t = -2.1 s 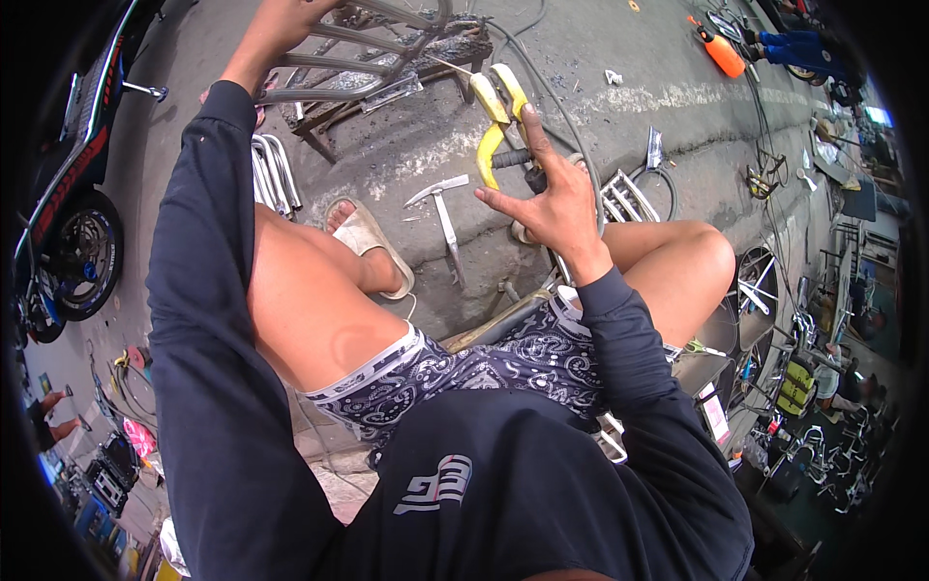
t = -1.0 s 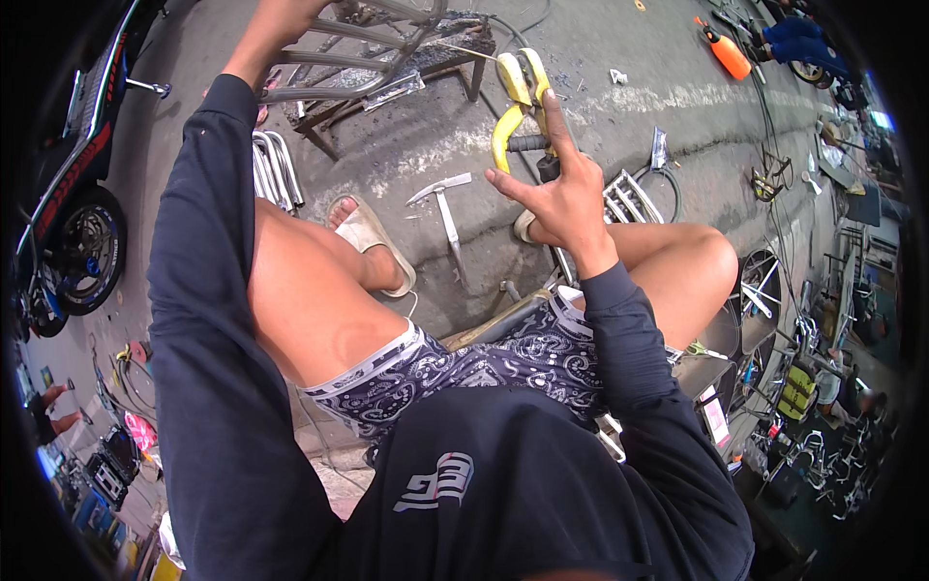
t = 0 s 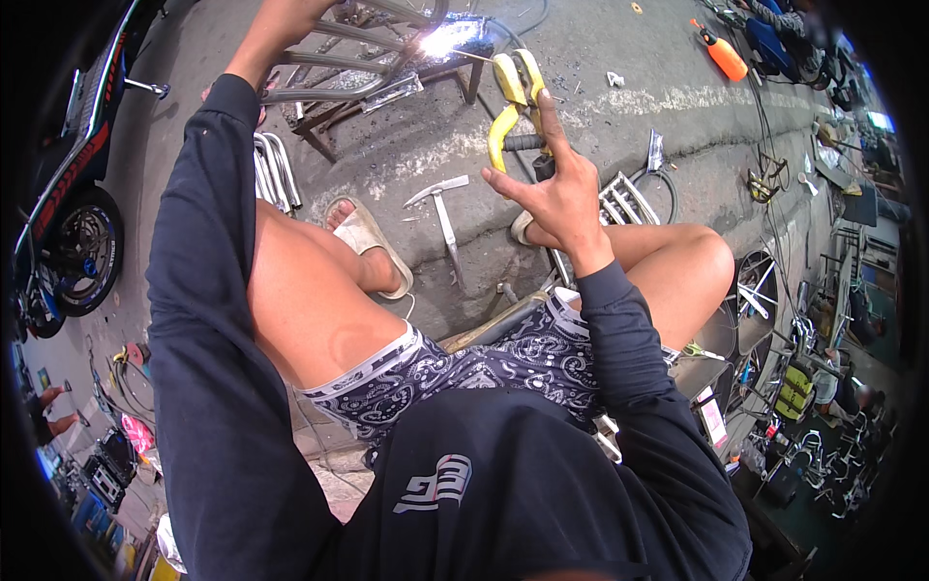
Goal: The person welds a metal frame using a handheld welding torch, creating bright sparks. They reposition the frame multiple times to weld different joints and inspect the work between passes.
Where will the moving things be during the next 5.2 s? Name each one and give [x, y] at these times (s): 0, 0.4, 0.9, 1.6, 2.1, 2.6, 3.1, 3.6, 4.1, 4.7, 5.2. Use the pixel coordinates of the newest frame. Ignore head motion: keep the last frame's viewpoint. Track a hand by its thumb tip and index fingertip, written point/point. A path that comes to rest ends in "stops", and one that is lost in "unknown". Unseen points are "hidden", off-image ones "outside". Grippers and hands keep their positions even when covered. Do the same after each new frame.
tubular metal frame: [356, 55] [356, 55] [360, 66] [359, 70] [354, 75] [353, 71] [348, 73] [346, 76] [340, 75] [335, 76] [333, 77]
yellow welding electrode holder: [520, 110] [531, 110] [501, 139] [496, 130] [503, 125] [497, 123] [497, 125] [494, 124] stops
left hand: outside outside [394, 3]/outside [365, 25]/[349, 18] [364, 28]/[347, 28] [364, 26]/[352, 18] [356, 26]/[341, 19] [358, 27]/[337, 25] [355, 22]/[332, 21] [340, 20]/[317, 29] [335, 18]/[315, 27]
right hand: [489, 178]/[549, 87] [494, 176]/[559, 88] [473, 219]/[528, 118] [470, 210]/[521, 112] [471, 201]/[530, 102] [475, 205]/[522, 103] [470, 204]/[524, 104] [468, 203]/[521, 103] [467, 203]/[519, 103] stops

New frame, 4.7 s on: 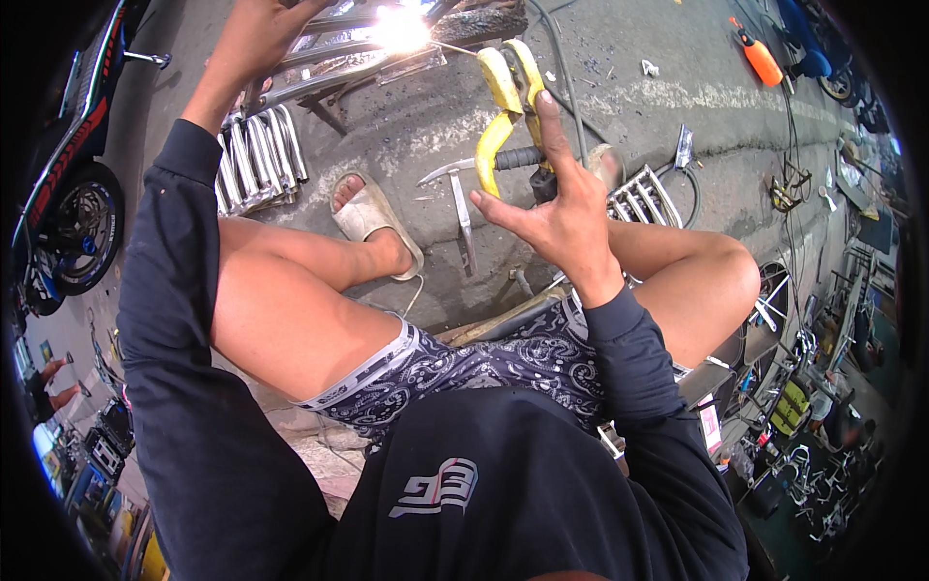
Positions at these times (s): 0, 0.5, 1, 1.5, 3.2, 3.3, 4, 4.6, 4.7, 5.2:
yellow welding electrode holder: [515, 112] [513, 112] [512, 112] [508, 112] [507, 109] [506, 109] [501, 106] stops
right hand: [483, 201]/[546, 93] [477, 197]/[544, 89] [479, 199]/[544, 94] [476, 198]/[539, 92] [474, 195]/[538, 90] [474, 195]/[538, 90] [469, 192]/[531, 85] stops

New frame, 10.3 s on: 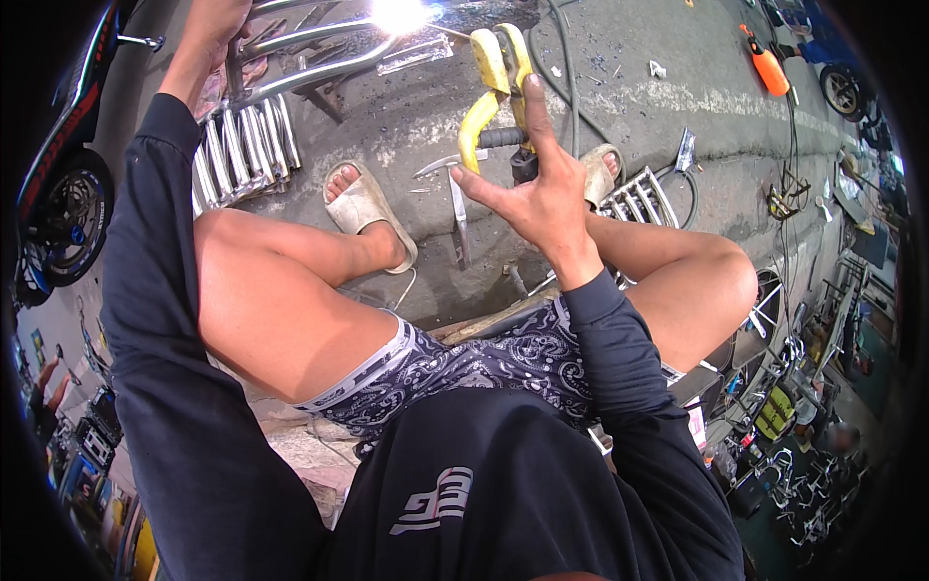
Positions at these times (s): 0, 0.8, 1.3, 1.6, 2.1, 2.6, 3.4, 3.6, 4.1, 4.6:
tubular metal frame: [314, 32] [313, 31] [313, 31] [315, 31] [348, 28] [367, 18] stops
yellow welding electrode holder: [501, 94] [503, 95] [500, 93] [518, 91] [561, 112] [550, 105] stops
right hand: [459, 179]/[537, 73] [462, 178]/[539, 74] [460, 176]/[537, 71] [468, 174]/[554, 71] [501, 193]/[601, 94] [496, 189]/[592, 86] [495, 185]/[586, 85] [495, 183]/[590, 85] [494, 184]/[582, 85] [490, 182]/[589, 83]

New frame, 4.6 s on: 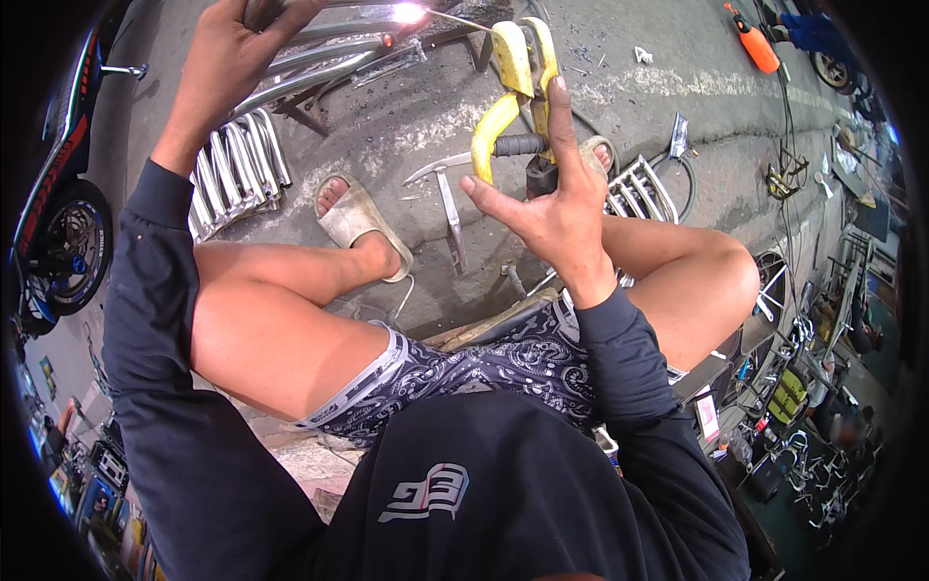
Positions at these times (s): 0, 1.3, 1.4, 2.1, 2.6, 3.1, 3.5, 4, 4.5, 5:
tubular metal frame: [324, 36] [308, 34] [305, 33] [301, 29] stops
yellow welding electrode holder: [521, 96] [514, 90] [510, 90] [497, 87] [502, 82] [495, 82] stops
right hand: [469, 188]/[562, 75] [465, 179]/[557, 69] [462, 179]/[552, 69] [453, 177]/[537, 65] [454, 172]/[545, 61] [451, 172]/[534, 63] stops

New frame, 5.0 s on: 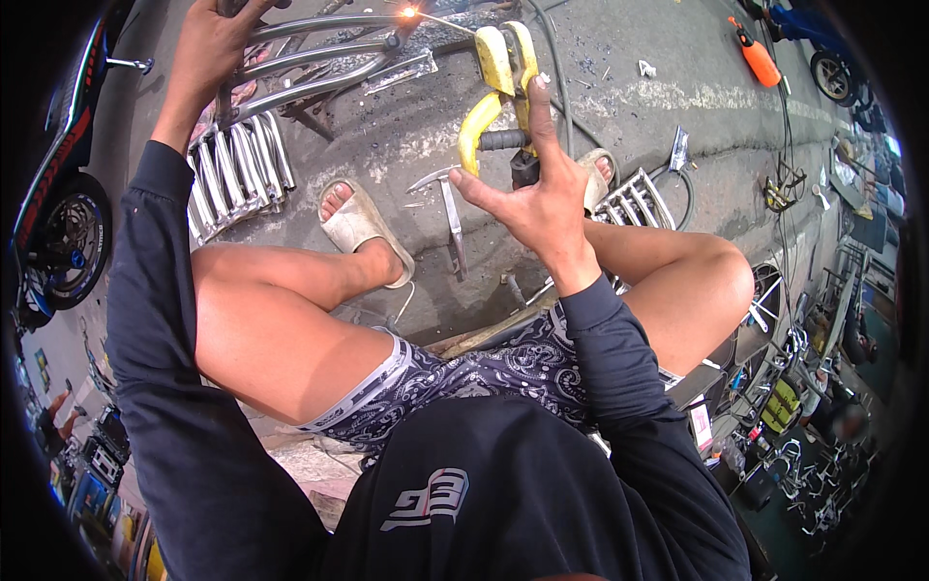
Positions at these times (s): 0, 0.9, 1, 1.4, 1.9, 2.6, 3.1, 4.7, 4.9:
tubular metal frame: [311, 32] [308, 34] [309, 33] [332, 33] [384, 23] [378, 21] [375, 18] [359, 11] [359, 11]
yellow welding electrode holder: [505, 94] [499, 94] [512, 93] [558, 116] [556, 113] [544, 106] [547, 104] [530, 98] [527, 97]
left hand: outside outside outside outside/[290, 2] [357, 27]/outside [357, 26]/[338, 13] [349, 19]/[334, 4] [326, 13]/outside [325, 13]/outside
right hand: [456, 180]/[545, 75] [455, 180]/[541, 74] [461, 178]/[550, 75] [494, 198]/[598, 99] [499, 196]/[596, 98] [489, 188]/[586, 88] [484, 182]/[593, 86] [477, 180]/[571, 86] [474, 180]/[568, 83]

